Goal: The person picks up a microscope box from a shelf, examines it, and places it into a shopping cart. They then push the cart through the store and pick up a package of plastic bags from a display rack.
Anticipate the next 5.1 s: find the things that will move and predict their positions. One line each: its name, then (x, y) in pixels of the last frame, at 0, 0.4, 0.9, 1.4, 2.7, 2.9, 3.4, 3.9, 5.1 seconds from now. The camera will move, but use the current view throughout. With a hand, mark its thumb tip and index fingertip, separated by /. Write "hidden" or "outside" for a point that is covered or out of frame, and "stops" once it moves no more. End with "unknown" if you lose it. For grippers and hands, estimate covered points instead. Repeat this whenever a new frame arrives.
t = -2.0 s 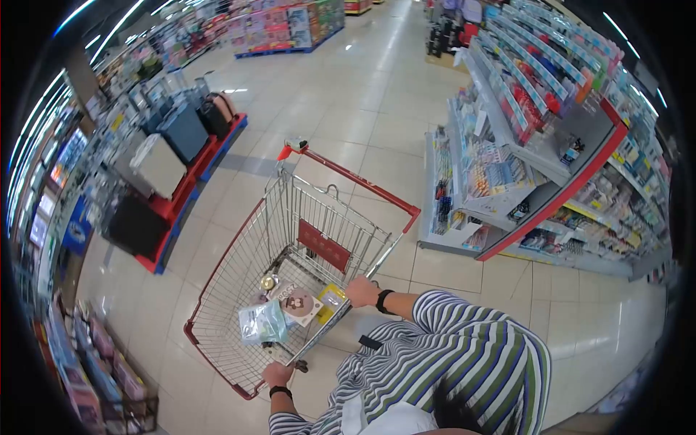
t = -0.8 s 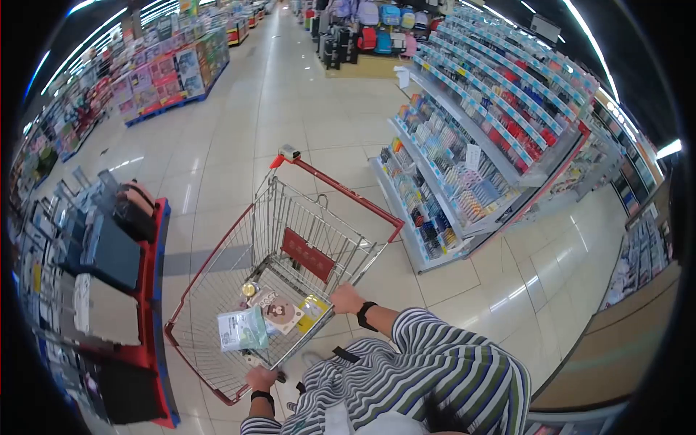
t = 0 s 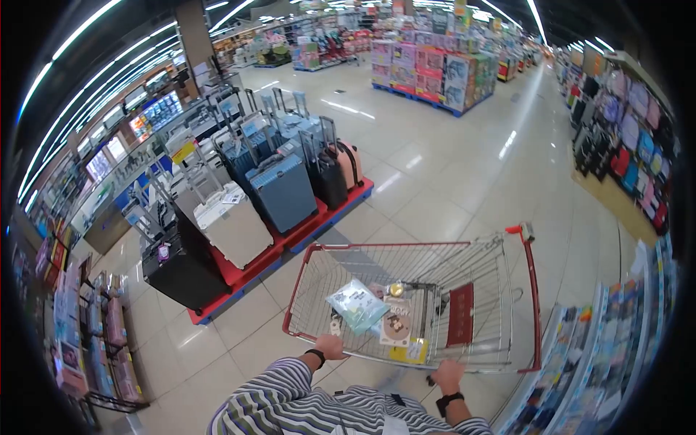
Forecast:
red-trimmed wire shopping cart: (415, 304) (426, 265) (434, 218) (438, 200) (427, 188) (427, 188) (426, 187) (423, 190) (423, 194)
white and green soft pack: (357, 306) (357, 306) (357, 306) (357, 306) (393, 214) (393, 214) (387, 209) (388, 201) (388, 201)
beige and brown cartoon package: (396, 323) (396, 323) (396, 323) (396, 323) (396, 323) (396, 323) (396, 323) (396, 323) (445, 230)
yellow tool in blister pack: (410, 350) (410, 350) (410, 350) (410, 350) (410, 350) (410, 350) (410, 350) (410, 350) (446, 247)
left hand: (351, 355)/(336, 348) (367, 315)/(355, 311) (395, 263)/(385, 262) (395, 238)/(387, 238) (412, 219)/(405, 218) stops
right hand: (438, 373)/(442, 369) (453, 326)/(457, 324) (471, 263)/(475, 263) (481, 231)/(482, 234) (411, 213)/(411, 204) (406, 217)/(410, 206) (410, 218)/(411, 222) (415, 222)/(411, 207) (431, 224)/(432, 226)

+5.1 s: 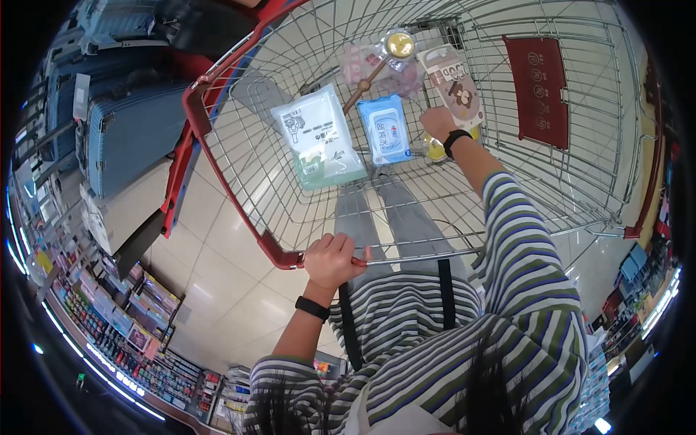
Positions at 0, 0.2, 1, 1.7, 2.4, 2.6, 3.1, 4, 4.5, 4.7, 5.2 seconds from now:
red-trimmed wire shopping cart: (419, 125) (417, 125) (420, 124) (406, 116) (491, 90) (508, 87) (588, 87) (598, 108) (584, 54) (580, 50) (571, 60)
beige and brown cartoon package: (454, 89) (469, 87) (466, 54) stops
yellow tool in blister pack: (444, 145) (441, 119) (420, 94) (449, 50) stops
left hand: (363, 246)/(346, 253) (364, 246)/(347, 253) (364, 246)/(346, 253) (363, 249)/(349, 253) (376, 228)/(364, 214) (383, 207)/(368, 190) (440, 147)/(414, 127) (490, 153)/(477, 143) (506, 142)/(494, 134) (509, 150)/(494, 144) (510, 169)/(500, 163)
right hand: (427, 120)/(427, 122) (437, 114)/(438, 115) (419, 123)/(426, 126) (494, 245)/(499, 227) (497, 224)/(509, 226) (505, 207)/(516, 213) (559, 176)/(561, 187) (579, 173)/(580, 174) (586, 140)/(586, 145) (583, 138)/(584, 143) (578, 142)/(580, 140)

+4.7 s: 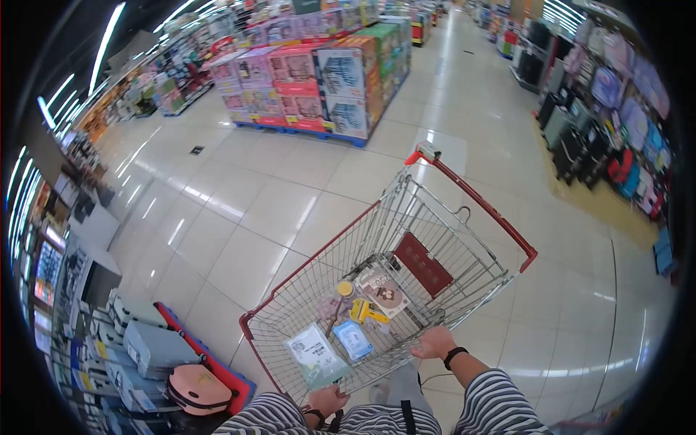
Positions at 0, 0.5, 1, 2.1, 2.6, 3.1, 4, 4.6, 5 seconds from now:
red-trimmed wire shopping cart: (383, 283) (388, 294) (390, 306) (253, 223) (217, 202) (201, 182) (175, 170) stops
left hand: (348, 395)/(337, 395) (381, 401)/(374, 400) (406, 398)/(396, 402) (280, 315)/(276, 323) (231, 273)/(229, 279) (205, 245)/(203, 253) (175, 215)/(174, 222) (164, 214)/(163, 220) (162, 214)/(162, 218)
right hand: (412, 350)/(430, 347) (430, 347)/(443, 338) (441, 341)/(450, 329) (289, 249)/(302, 240) (244, 214)/(258, 208) (218, 194)/(231, 190) (192, 175)/(203, 172) (185, 176)/(195, 173) (184, 177)/(194, 175)

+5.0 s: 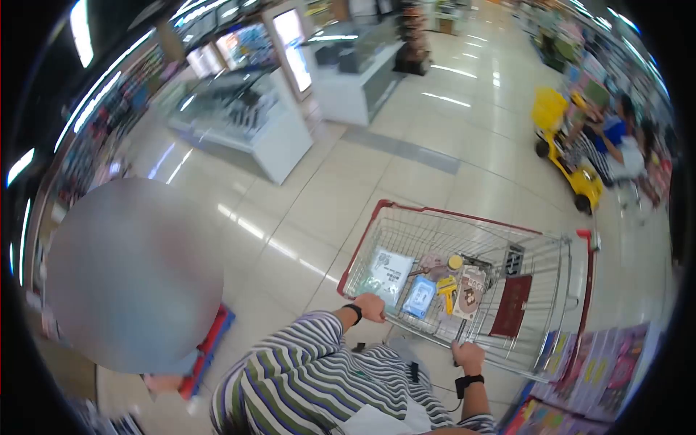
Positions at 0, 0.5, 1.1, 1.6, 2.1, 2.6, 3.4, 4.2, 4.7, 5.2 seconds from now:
red-trimmed wire shopping cart: (468, 288) (463, 289) (453, 283) (487, 280) (530, 276) (573, 282) (623, 284) (643, 276) (659, 288) hidden
left hand: (382, 321)/(377, 316) (379, 315)/(372, 307) (379, 302)/(374, 294) (393, 296)/(386, 291) (452, 290)/(447, 284) (513, 292)/(506, 287) (585, 271)/(580, 267) (625, 275)/(621, 269) (645, 286)/(642, 282) (663, 294)/(660, 291)
right hand: (455, 342)/(464, 352) (450, 342)/(457, 352) (442, 335)/(449, 347) (456, 330)/(461, 342) (505, 326)/(506, 338) (553, 329)/(551, 340) (608, 307)/(604, 315) (637, 313)/(636, 315) (651, 320)/(650, 323) unknown

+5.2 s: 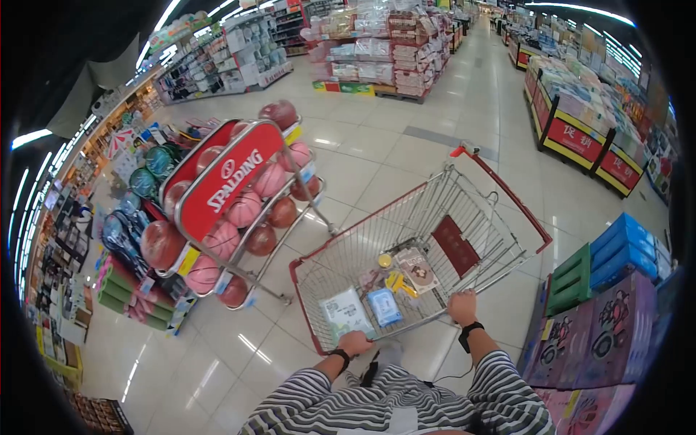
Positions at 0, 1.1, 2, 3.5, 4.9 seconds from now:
red-trimmed wire shopping cart: (413, 259) (457, 136) (463, 96) (474, 70) (476, 54)
left hand: (374, 342)/(363, 344) (440, 183)/(431, 188) (455, 125)/(447, 130) (474, 84)/(472, 87) (479, 67)/(477, 69)
right hand: (452, 301)/(455, 301) (484, 159)/(484, 162) (484, 112)/(483, 113) (491, 79)/(491, 79) (491, 60)/(489, 59)

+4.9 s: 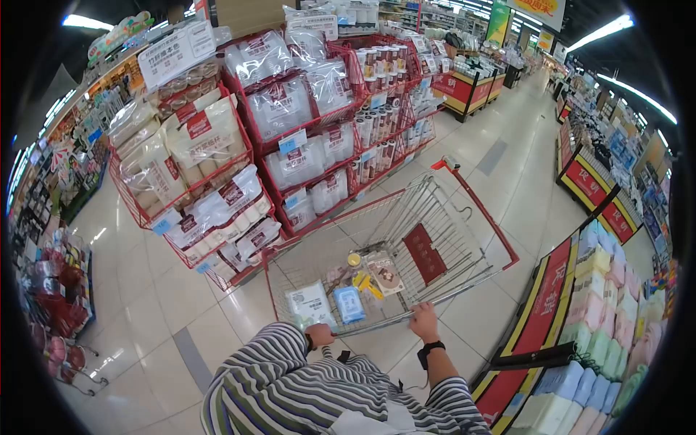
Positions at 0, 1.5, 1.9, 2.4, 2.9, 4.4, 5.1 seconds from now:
red-trimmed wire shopping cart: (386, 261) (486, 171) (495, 155) (505, 144) (502, 142) (488, 109) (488, 109)
pack of white plastic bag rolls: hidden hidden hidden hidden hidden (438, 97) (454, 94)
left hand: (332, 337)/(326, 338) (460, 204)/(453, 205) (470, 175)/(465, 175) (480, 154)/(478, 154) (468, 121)/(465, 122) (428, 107)/(425, 109) (426, 100)/(421, 104)
right hand: (415, 317)/(413, 310) (504, 206)/(502, 203) (509, 186)/(510, 186) (516, 166)/(516, 167) (517, 159)/(518, 160) (442, 100)/(440, 98) (460, 97)/(460, 99)

